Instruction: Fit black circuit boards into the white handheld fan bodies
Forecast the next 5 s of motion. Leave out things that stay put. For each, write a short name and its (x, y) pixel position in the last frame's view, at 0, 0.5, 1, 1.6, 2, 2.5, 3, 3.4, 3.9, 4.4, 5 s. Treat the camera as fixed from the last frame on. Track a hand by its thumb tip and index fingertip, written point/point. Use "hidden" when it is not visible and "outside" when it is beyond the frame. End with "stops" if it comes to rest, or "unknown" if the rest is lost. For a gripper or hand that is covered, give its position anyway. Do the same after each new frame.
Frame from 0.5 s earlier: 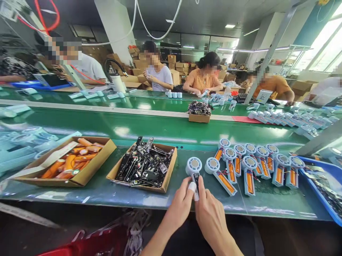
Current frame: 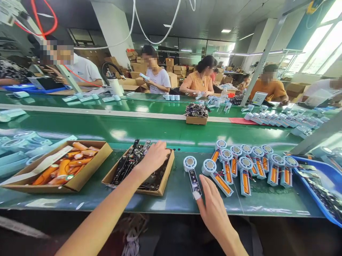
white fan body with orange battery: (193, 176) (185, 172) stops
black circuit board: (195, 183) (180, 177) stops
white fan body with orange battery: (216, 176) (209, 178) (208, 191) (208, 193) (206, 193) (202, 193) (202, 192) (202, 200) stops
black circuit board: hidden hidden (186, 192) (201, 195) (199, 196) (190, 192) (189, 192) (193, 198) (189, 197) (189, 197) (189, 202)
right hand: (202, 193)/(200, 177) (214, 185)/(210, 178) (218, 191)/(211, 184) (214, 193)/(210, 188) (218, 191)/(215, 191) (218, 194)/(209, 183) (209, 189)/(200, 187) (205, 195)/(199, 198) (204, 198)/(196, 198) (203, 197)/(196, 199) (202, 196)/(197, 203)

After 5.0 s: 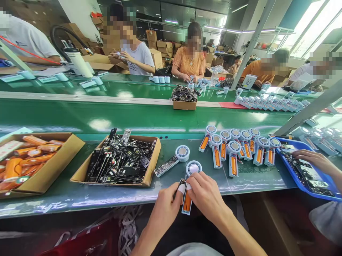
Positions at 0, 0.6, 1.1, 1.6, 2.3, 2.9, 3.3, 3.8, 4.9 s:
left hand: (182, 188)/(180, 201) (178, 188)/(183, 196) (177, 185)/(182, 179) (178, 187)/(181, 179) (183, 183)/(184, 188) (180, 188)/(185, 180) (180, 186)/(187, 182) (178, 186)/(182, 174) (177, 187)/(183, 179)
right hand: (192, 182)/(187, 189) (192, 183)/(182, 183) (201, 187)/(197, 180) (196, 183)/(189, 184) (189, 183)/(183, 185) (191, 179)/(185, 181) (190, 179)/(183, 180) (199, 182)/(195, 178) (194, 180)/(184, 178)

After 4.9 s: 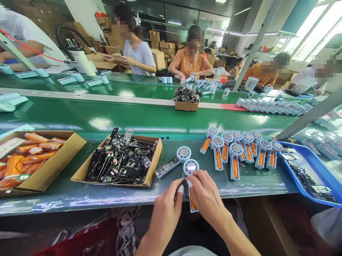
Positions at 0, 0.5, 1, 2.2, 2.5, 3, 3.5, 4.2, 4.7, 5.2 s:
white fan body with orange battery: (175, 161) (175, 161) (175, 161) (175, 161) (175, 161) (175, 161) (175, 161) (175, 161) (179, 162) (181, 118)
black circuit board: (168, 167) (168, 167) (168, 167) (168, 167) (168, 167) (168, 167) (168, 167) (168, 167) (183, 171) (183, 122)
white fan body with orange battery: (192, 183) (192, 185) (192, 185) (192, 182) (190, 178) (195, 184) (196, 178) (197, 172) (192, 161) (190, 115)
black circuit board: (180, 187) (184, 185) (179, 192) (212, 205) (201, 197) (201, 190) (204, 195) (200, 185) (194, 168) (191, 119)
left hand: (178, 189)/(184, 181) (179, 191)/(188, 181) (183, 186)/(191, 182) (194, 181)/(193, 178) (191, 179)/(190, 175) (196, 189)/(196, 178) (192, 180)/(194, 176) (191, 175)/(195, 169) (175, 165)/(182, 166) (178, 175)/(181, 170)
right hand: (195, 182)/(186, 180) (194, 180)/(187, 180) (191, 177)/(185, 179) (204, 186)/(204, 179) (203, 193)/(202, 199) (199, 185)/(204, 202) (201, 198)/(199, 181) (204, 190)/(206, 170) (183, 178)/(187, 169) (183, 125)/(188, 123)

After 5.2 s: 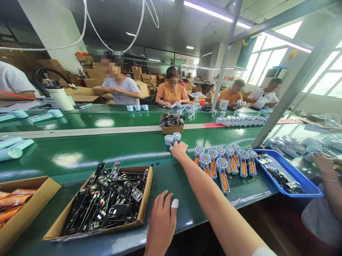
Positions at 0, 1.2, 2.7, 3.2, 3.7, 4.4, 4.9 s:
white fan body with orange battery: (169, 142) (190, 142) stops
black circuit board: (172, 146) (192, 145) stops
white fan body with orange battery: (177, 139) (200, 141) stops
black circuit board: (178, 143) (207, 143) stops
white fan body with orange battery: (198, 154) (198, 154) (190, 190) (185, 188) stops
black circuit board: hidden hidden (146, 196) (171, 208) (171, 208) (178, 207) (177, 206)
white fan body with orange battery: (206, 166) (208, 182) stops
left hand: (172, 202)/(174, 195) (129, 191)/(137, 184) (143, 195)/(142, 192) (181, 198)/(180, 210) (182, 199)/(184, 204) (179, 209)/(180, 225) (175, 211)/(179, 218)
right hand: (172, 148)/(176, 145) (207, 183)/(205, 171) (192, 193)/(189, 194) (190, 199)/(179, 188) (187, 200)/(179, 202) (187, 202)/(183, 209) (185, 201)/(182, 212)

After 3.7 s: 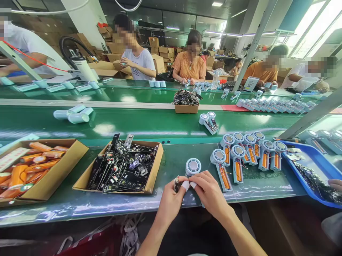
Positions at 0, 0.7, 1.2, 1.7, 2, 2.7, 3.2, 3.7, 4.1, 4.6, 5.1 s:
white fan body with orange battery: (194, 174) (195, 174) (194, 174) (197, 180) (195, 176) (193, 177) (189, 183) (190, 186) stops
black circuit board: (177, 186) (185, 186) (184, 185) (184, 183) (186, 183) (184, 182) (175, 182) (181, 182) (177, 189) (173, 191) (174, 189)
left hand: (188, 180)/(191, 185) (186, 189)/(185, 202) (181, 189)/(185, 196) (178, 190)/(186, 189) (179, 188)/(185, 192) (178, 185)/(183, 191) (175, 184)/(179, 178) (182, 186)/(186, 190) (179, 190)/(182, 181) (179, 190)/(185, 183) (175, 190)/(181, 177)
right hand: (194, 182)/(186, 182) (194, 184)/(190, 189) (192, 183)/(189, 191) (192, 180)/(184, 180) (192, 181)/(185, 183) (193, 182)/(186, 182) (197, 189)/(187, 191) (191, 188)/(181, 188) (191, 182)/(187, 187) (189, 181)/(182, 182) (204, 191)/(186, 195)

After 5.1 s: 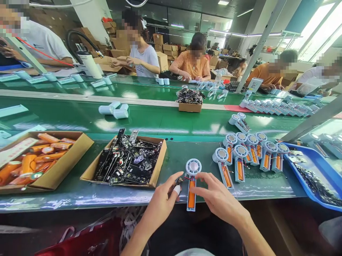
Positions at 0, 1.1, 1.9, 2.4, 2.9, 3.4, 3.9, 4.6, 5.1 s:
white fan body with orange battery: (192, 183) (190, 182) (190, 182) (193, 177) (193, 177) (193, 182) (188, 179) (191, 183) (192, 180)
black circuit board: (176, 185) (176, 184) (175, 188) (176, 183) (180, 185) (213, 196) (212, 194) (196, 201) (198, 188)
left hand: (178, 186)/(183, 173) (177, 184)/(179, 173) (179, 186)/(187, 182) (180, 182)/(185, 177) (182, 187)/(186, 180) (202, 186)/(201, 184) (189, 179)/(189, 174) (190, 183)/(191, 185) (191, 184)/(192, 177)
right hand: (205, 187)/(188, 190) (190, 177)/(185, 178) (188, 179)/(181, 180) unknown

